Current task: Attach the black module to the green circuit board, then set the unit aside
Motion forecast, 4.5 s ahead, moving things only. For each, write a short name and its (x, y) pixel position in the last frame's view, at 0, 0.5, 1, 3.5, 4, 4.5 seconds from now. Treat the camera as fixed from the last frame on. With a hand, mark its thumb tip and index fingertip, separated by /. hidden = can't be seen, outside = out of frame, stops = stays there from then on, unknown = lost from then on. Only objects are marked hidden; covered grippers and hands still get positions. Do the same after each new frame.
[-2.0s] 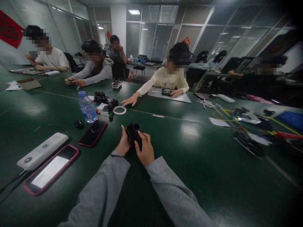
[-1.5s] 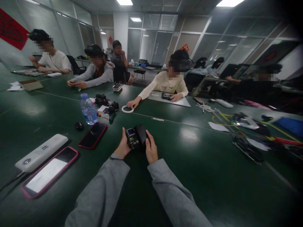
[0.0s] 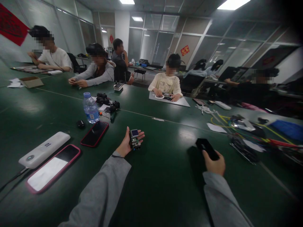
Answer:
black plastic module case: (207, 149) (223, 159) (256, 178) (256, 178) (229, 161) (217, 154)
green circuit board with small screen: (135, 139) (134, 139) (134, 137) hidden hidden (220, 153)
left hand: (129, 127)/(140, 130) (128, 127)/(139, 129) (127, 127)/(138, 129) (135, 130)/(140, 129) stops

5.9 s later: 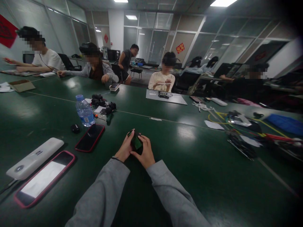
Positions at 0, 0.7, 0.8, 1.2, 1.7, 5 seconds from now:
black plastic module case: (135, 143) (137, 140) (138, 140) (138, 141) (143, 140) (259, 182)
left hand: (134, 132)/(136, 130) (132, 131)/(138, 129) (133, 132)/(140, 132) (130, 131)/(140, 135) (128, 131)/(138, 136) (127, 131)/(137, 133)
right hand: (133, 150)/(139, 137) (139, 142)/(140, 137) (141, 142)/(143, 136) (141, 144)/(142, 136) (149, 139)/(148, 133) unknown

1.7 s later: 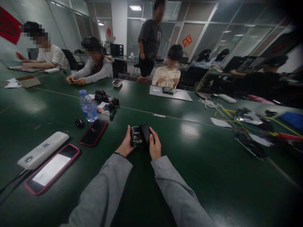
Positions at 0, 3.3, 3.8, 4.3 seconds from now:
black plastic module case: (146, 136) (271, 181) stops

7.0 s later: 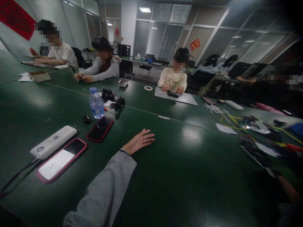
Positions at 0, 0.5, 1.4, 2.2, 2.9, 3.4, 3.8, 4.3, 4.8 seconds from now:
black plastic module case: (268, 185) (206, 160) (159, 141) (153, 141) (153, 139) (157, 140) (158, 138) (156, 138) (156, 138)
green circuit board with small screen: hidden hidden (159, 137) (153, 139) (153, 139) (157, 139) (158, 137) (156, 137) (155, 139)
left hand: (144, 130)/(151, 130) (145, 131)/(151, 131) (137, 125)/(143, 125) (144, 129)/(146, 126) (144, 128)/(146, 127) (144, 128)/(146, 128) (145, 129)/(147, 129) (147, 132)/(148, 129) (148, 139)/(149, 133)

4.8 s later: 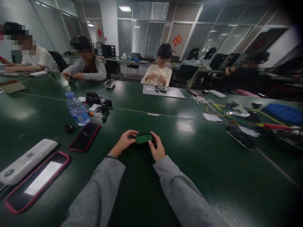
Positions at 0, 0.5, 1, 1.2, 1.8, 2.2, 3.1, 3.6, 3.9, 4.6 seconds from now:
black plastic module case: (144, 137) (144, 138) (144, 138) (144, 138) (144, 138) (144, 138) (143, 139) (143, 139) (142, 141) (145, 145)
left hand: (136, 140)/(137, 133) (136, 141)/(138, 134) (137, 141)/(138, 134) (136, 141)/(137, 134) (136, 141)/(137, 134) (136, 141)/(138, 134) (136, 142)/(138, 134) (136, 142)/(138, 134) (137, 139)/(140, 134) (144, 143)/(144, 134)

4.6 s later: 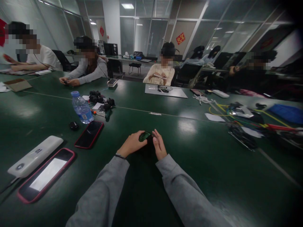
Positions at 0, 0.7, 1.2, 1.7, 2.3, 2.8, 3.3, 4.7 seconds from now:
black plastic module case: (147, 143) (143, 134) (148, 134) (149, 136) (199, 138) (225, 152) (278, 182) (278, 182)
green circuit board with small screen: (145, 136) (140, 135) (136, 134) stops
left hand: (147, 141)/(146, 133) (140, 131)/(140, 128) (128, 128)/(139, 129) (129, 129)/(140, 129) (128, 129)/(137, 130) (128, 129)/(136, 129) (128, 129)/(137, 129) (130, 129)/(141, 129)
right hand: (155, 138)/(155, 130) (142, 138)/(150, 130) (149, 138)/(153, 129) (148, 137)/(152, 130) (199, 141)/(207, 136) unknown

